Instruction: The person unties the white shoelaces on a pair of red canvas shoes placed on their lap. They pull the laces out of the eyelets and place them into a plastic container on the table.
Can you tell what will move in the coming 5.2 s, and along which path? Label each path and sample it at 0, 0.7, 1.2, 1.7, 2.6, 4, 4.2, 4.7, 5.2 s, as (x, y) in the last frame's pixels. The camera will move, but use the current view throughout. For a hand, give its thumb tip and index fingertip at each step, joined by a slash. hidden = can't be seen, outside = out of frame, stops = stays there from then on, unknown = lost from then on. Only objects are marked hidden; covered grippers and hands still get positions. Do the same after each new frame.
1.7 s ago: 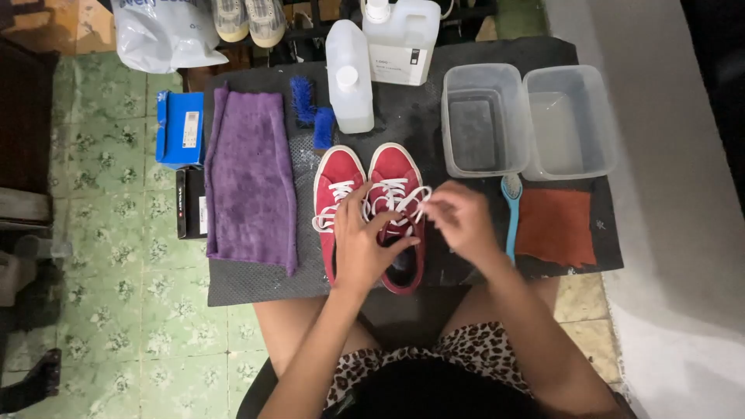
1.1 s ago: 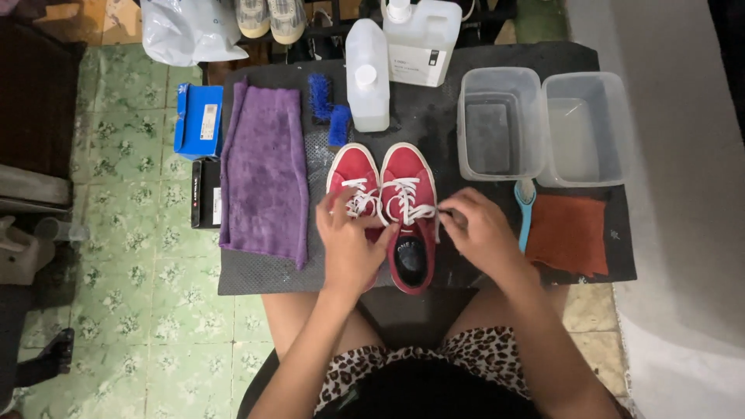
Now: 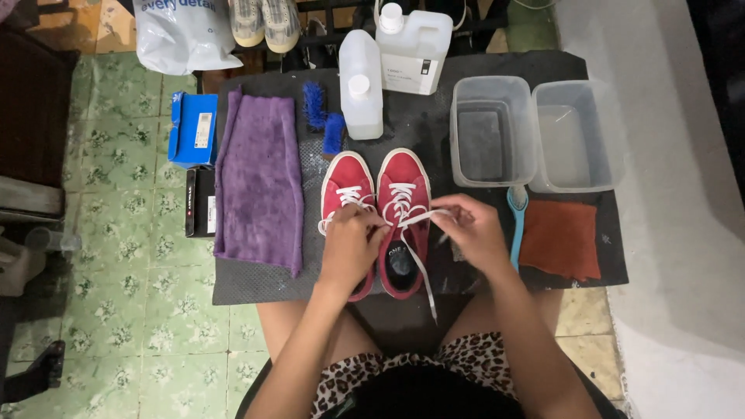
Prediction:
left hand: (388, 230)/(384, 225) (380, 211)/(382, 208) (360, 202)/(380, 183) (386, 213)/(361, 238) (407, 267)/(400, 266) (384, 225)/(387, 215) (392, 223)/(391, 214) (399, 221)/(394, 217) (395, 212)/(388, 215)
right hand: (429, 219)/(430, 204) (429, 205)/(427, 202) (428, 206)/(442, 202) (443, 177)/(455, 195) (456, 205)/(455, 222) (417, 228)/(409, 213) (408, 216)/(411, 217) (404, 219)/(406, 215) (405, 220)/(413, 216)

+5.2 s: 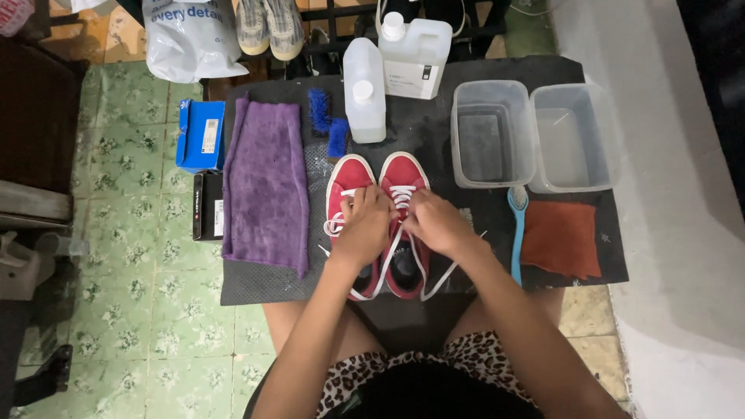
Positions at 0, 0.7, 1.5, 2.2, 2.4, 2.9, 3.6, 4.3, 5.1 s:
white shoelace: (402, 207) (416, 214) (407, 209) (408, 207) (405, 212) (404, 214) (411, 215) (403, 203) (405, 204)
left hand: (396, 214)/(390, 217) (407, 225)/(401, 220) (405, 222)/(393, 223) (408, 233)/(401, 222) (406, 236)/(399, 222) (404, 231)/(403, 220) (389, 221)/(391, 216) (387, 196)/(389, 190) (405, 205)/(406, 199)
right hand: (406, 222)/(414, 218) (426, 209)/(419, 201) (419, 221)/(417, 217) (422, 208)/(420, 205) (474, 156)/(469, 153) (411, 217)/(410, 214) (455, 225)/(455, 224) (397, 221)/(398, 215) (393, 224)/(399, 221)

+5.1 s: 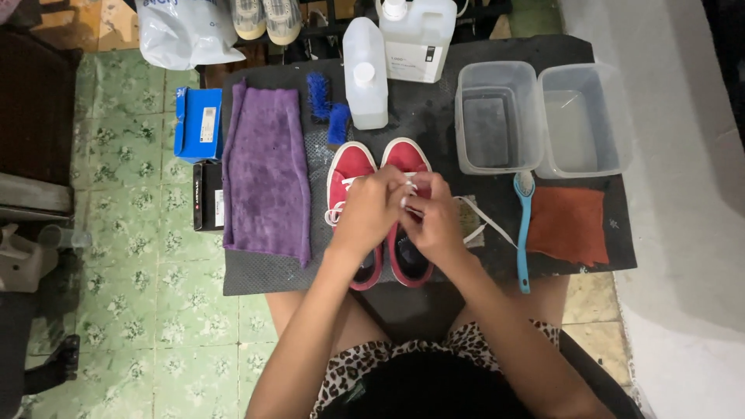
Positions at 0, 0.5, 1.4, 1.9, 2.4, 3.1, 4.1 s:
left hand: (408, 191)/(409, 185) (390, 184)/(397, 182) (390, 199)/(388, 193) (406, 216)/(396, 190) (385, 210)/(393, 198) (395, 211)/(400, 206) (394, 195)/(367, 177)
right hand: (396, 211)/(402, 207) (407, 198)/(408, 179) (435, 194)/(429, 189) (407, 218)/(421, 189) (431, 213)/(422, 190) (426, 209)/(422, 195) (404, 201)/(406, 205)

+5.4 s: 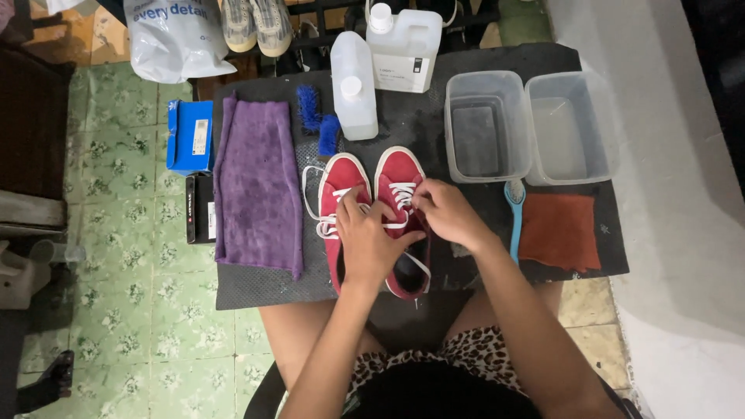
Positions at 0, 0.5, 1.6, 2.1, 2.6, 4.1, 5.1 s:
left hand: (418, 240)/(392, 220) (394, 223)/(384, 219) (384, 224)/(374, 223) (381, 225)/(371, 224) (382, 227)/(376, 221) (385, 174)/(390, 171) (391, 198)/(391, 197)
right hand: (416, 198)/(412, 200) (393, 202)/(396, 189) (425, 219)/(430, 219) (480, 198)/(503, 207) (554, 170)/(569, 193) (388, 203)/(386, 207) (470, 162)/(451, 160)

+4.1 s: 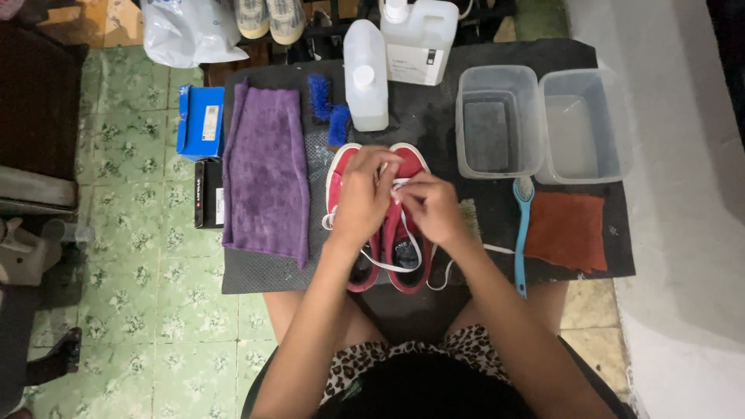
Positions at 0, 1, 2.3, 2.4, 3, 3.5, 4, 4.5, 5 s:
white shoelace: (399, 190) (416, 188) (404, 190) (404, 189) (409, 191) stops
left hand: (396, 165)/(401, 162) (401, 189)/(400, 189) (392, 198)/(393, 192) (399, 200)/(397, 194) (399, 197)/(397, 193) (400, 194)/(398, 193) (417, 206)/(411, 197) stops
right hand: (397, 195)/(394, 198) (484, 154)/(464, 152) (409, 195)/(413, 190) (407, 194)/(411, 191) (418, 179)/(413, 176) (412, 199)/(412, 191) (417, 191)/(413, 189) (414, 182)/(411, 179) (421, 188)/(423, 186)

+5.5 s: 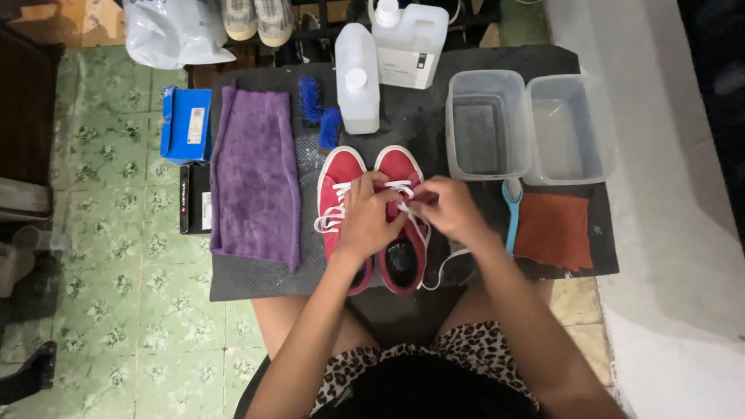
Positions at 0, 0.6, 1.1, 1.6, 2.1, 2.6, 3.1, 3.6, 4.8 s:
white shoelace: (404, 198) (408, 189) (408, 186) (415, 183) (413, 186) (427, 171) (418, 201) (405, 182) (397, 165)
left hand: (406, 217)/(401, 203) (424, 221)/(408, 202) (428, 221)/(407, 204) (414, 209)/(406, 208) (412, 214)/(405, 216) (417, 157)/(418, 163) (396, 199)/(394, 197) (393, 195)/(384, 192) (389, 178)/(399, 175)
right hand: (409, 208)/(412, 194) (418, 167)/(419, 174) (422, 192)/(434, 175) (454, 139)/(451, 134) (429, 157)/(430, 152) (461, 115)/(458, 117) (466, 239)/(468, 235) (389, 199)/(390, 199) (398, 175)/(392, 157)

